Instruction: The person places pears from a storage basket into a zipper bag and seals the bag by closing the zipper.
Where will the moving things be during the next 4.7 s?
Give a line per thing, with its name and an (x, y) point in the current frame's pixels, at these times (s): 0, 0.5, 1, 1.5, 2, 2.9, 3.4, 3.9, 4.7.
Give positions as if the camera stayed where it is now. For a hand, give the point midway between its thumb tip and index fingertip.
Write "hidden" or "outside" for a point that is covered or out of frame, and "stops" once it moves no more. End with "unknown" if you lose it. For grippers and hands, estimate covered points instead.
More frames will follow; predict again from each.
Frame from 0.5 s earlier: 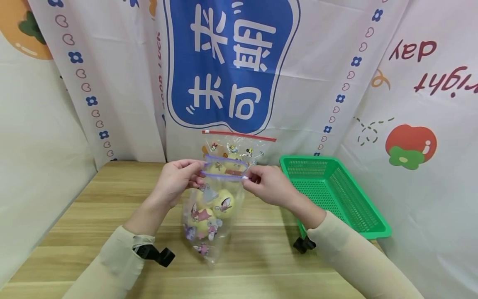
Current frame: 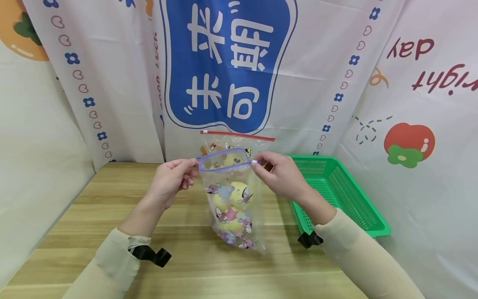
left hand: (192, 164) (196, 169) (208, 166) (194, 161) (180, 164) (179, 174) (203, 163) (258, 175) (267, 175)
right hand: (245, 167) (256, 171) (258, 177) (268, 176) (274, 170) (272, 175) (270, 175) stops

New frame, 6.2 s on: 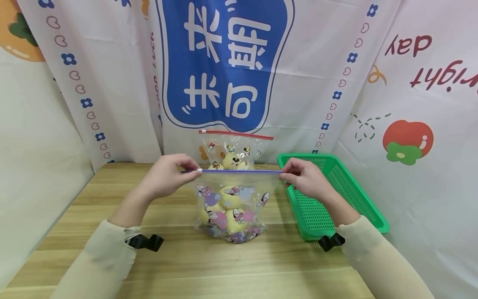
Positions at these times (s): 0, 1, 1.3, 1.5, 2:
clear purple-zipper bag of pears: (235, 204) (232, 205) (231, 201) (233, 197) (234, 191)
left hand: (193, 174) (180, 176) (182, 169) (184, 165) (192, 155)
right hand: (274, 176) (270, 176) (271, 172) (271, 166) (265, 161)

